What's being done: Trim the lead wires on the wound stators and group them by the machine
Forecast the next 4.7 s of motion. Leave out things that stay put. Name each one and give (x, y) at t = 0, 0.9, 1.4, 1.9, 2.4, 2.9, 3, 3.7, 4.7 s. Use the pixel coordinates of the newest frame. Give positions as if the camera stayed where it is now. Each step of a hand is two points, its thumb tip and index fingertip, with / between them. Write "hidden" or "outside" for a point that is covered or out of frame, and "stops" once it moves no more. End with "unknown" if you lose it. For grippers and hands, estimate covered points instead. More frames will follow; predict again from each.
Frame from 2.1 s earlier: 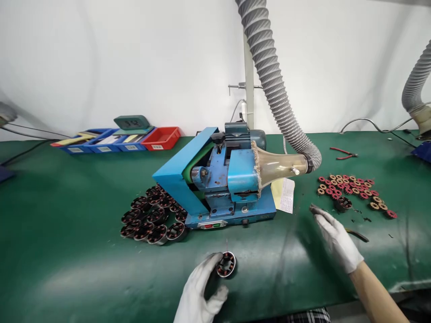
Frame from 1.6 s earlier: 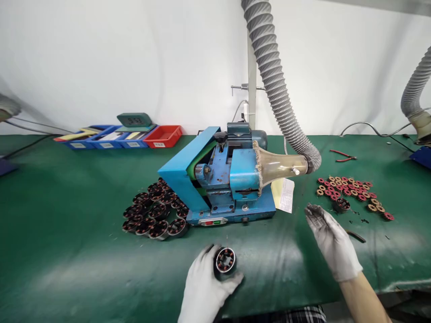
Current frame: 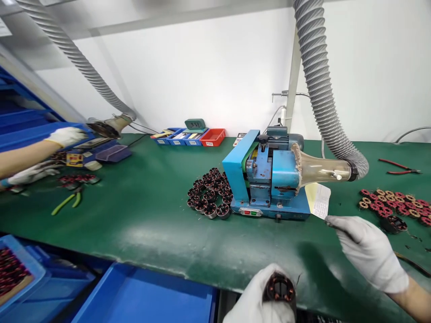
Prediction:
round black stator with copper windings: (279, 293) (278, 322) outside (285, 318) (289, 288) (281, 256) (281, 257) (283, 263) (282, 265)
left hand: (291, 302)/(292, 289) outside/(293, 312) (294, 321)/(298, 295) outside/(289, 302) (301, 313)/(295, 280) (286, 279)/(274, 238) (284, 277)/(273, 236) (293, 279)/(283, 241) (294, 285)/(286, 254)
right hand: (327, 237)/(318, 234) (339, 230)/(322, 238) outside (331, 237)/(317, 237) (312, 242)/(309, 255) (283, 254)/(281, 247) (281, 253)/(278, 247) (286, 238)/(286, 239) (294, 294)/(301, 296)

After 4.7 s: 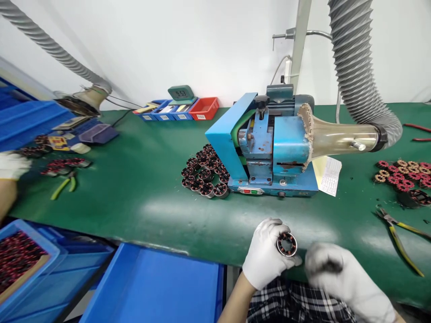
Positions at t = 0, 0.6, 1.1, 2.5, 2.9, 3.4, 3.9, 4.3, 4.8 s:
round black stator with copper windings: (286, 244) (289, 249) (292, 251) (291, 252) (290, 252) (289, 252) (298, 254) (300, 250) hidden
left hand: (298, 263)/(291, 234) (304, 270)/(290, 239) (312, 268)/(297, 241) (301, 271)/(289, 247) (298, 272)/(292, 239) (297, 274)/(283, 224) (315, 276)/(306, 224) (303, 259)/(308, 241) (300, 257)/(307, 258)
right hand: (300, 282)/(308, 284) (321, 232)/(315, 229) (297, 237)/(295, 241) (302, 246)/(302, 257) (314, 229)/(313, 231) (319, 222)/(315, 220) (303, 255)/(291, 240) (305, 248)/(305, 259) (327, 236)/(328, 244)

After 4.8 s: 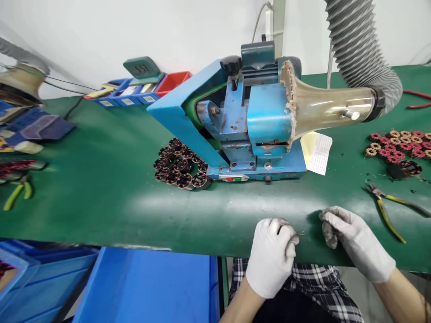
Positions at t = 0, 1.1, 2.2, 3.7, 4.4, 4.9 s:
round black stator with copper windings: hidden (289, 239) (290, 254) (269, 232) (281, 231) (280, 230)
left hand: (288, 240)/(295, 241) (286, 243)/(293, 235) (283, 265)/(294, 242) (279, 243)/(275, 221) (286, 241)/(285, 217) (286, 240)/(287, 218)
right hand: (315, 218)/(316, 225) (298, 236)/(291, 238) (313, 246)/(297, 247) (313, 215)/(308, 223) (299, 208)/(298, 212) (293, 236)/(281, 240)

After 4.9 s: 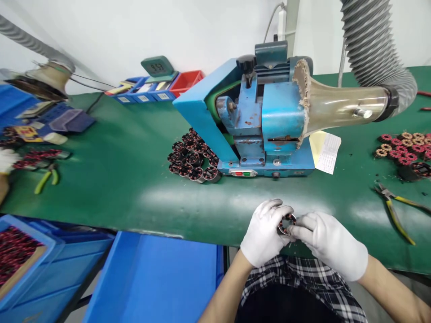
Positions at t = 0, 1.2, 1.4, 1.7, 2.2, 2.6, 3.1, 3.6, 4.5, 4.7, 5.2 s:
round black stator with copper windings: (287, 224) (287, 226) (287, 225) (288, 226) (286, 227) (288, 227) (286, 228) (294, 228) (292, 230) (297, 232) (298, 234)
left hand: (293, 234)/(295, 213) (295, 236)/(289, 217) (295, 236)/(289, 217) (292, 231)/(291, 217) (293, 239)/(293, 217) (294, 240)/(294, 219) (311, 276)/(280, 205) (307, 240)/(298, 217) (300, 238)/(298, 223) (292, 237)/(301, 231) (295, 238)/(302, 239)
right hand: (300, 230)/(287, 234) (311, 207)/(314, 211) (315, 210)/(312, 204) (295, 219)/(296, 230) (295, 230)/(287, 223) (298, 222)/(298, 228) (308, 232)/(296, 219) (303, 230)/(300, 235) (307, 231)/(298, 233) (302, 227)/(304, 239) (312, 218)/(316, 228)

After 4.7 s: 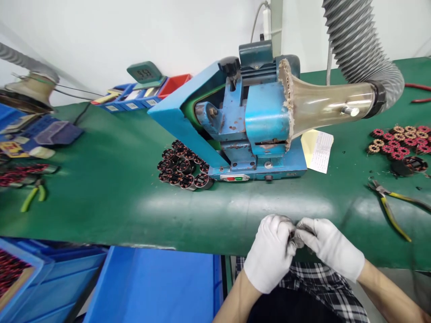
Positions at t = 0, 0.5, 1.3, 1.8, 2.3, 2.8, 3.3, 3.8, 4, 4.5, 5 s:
round black stator with copper windings: (292, 236) (292, 238) (293, 240) (282, 239) (280, 246) (289, 254) (281, 265) (273, 235) (272, 233) stops
left hand: (287, 241)/(295, 235) (289, 242)/(297, 243) (289, 243)/(297, 244) (290, 257)/(287, 225) (292, 258)/(291, 248) (288, 260)/(292, 235) (287, 269)/(295, 257) (279, 243)/(278, 225) (280, 245)/(277, 226) (281, 240)/(277, 221) (280, 240)/(277, 220)
right hand: (296, 230)/(299, 243) (306, 221)/(310, 231) (305, 238)/(298, 241) (297, 233)/(289, 234) (303, 236)/(302, 246) (304, 238)/(303, 253) (300, 236)/(299, 249) (282, 229)/(285, 239) (291, 224)/(291, 233) (277, 227)/(277, 233) (294, 234)/(281, 223)

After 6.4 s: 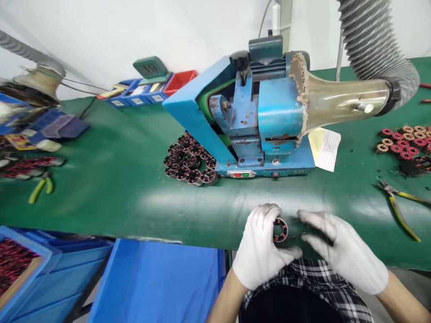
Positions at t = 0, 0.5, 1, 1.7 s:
left hand: (294, 247)/(283, 213) (283, 238)/(292, 229) (283, 235)/(292, 232) (287, 243)/(283, 221)
right hand: (306, 227)/(297, 215) (295, 223)/(298, 237) (308, 225)/(301, 222) (298, 227)/(288, 231)

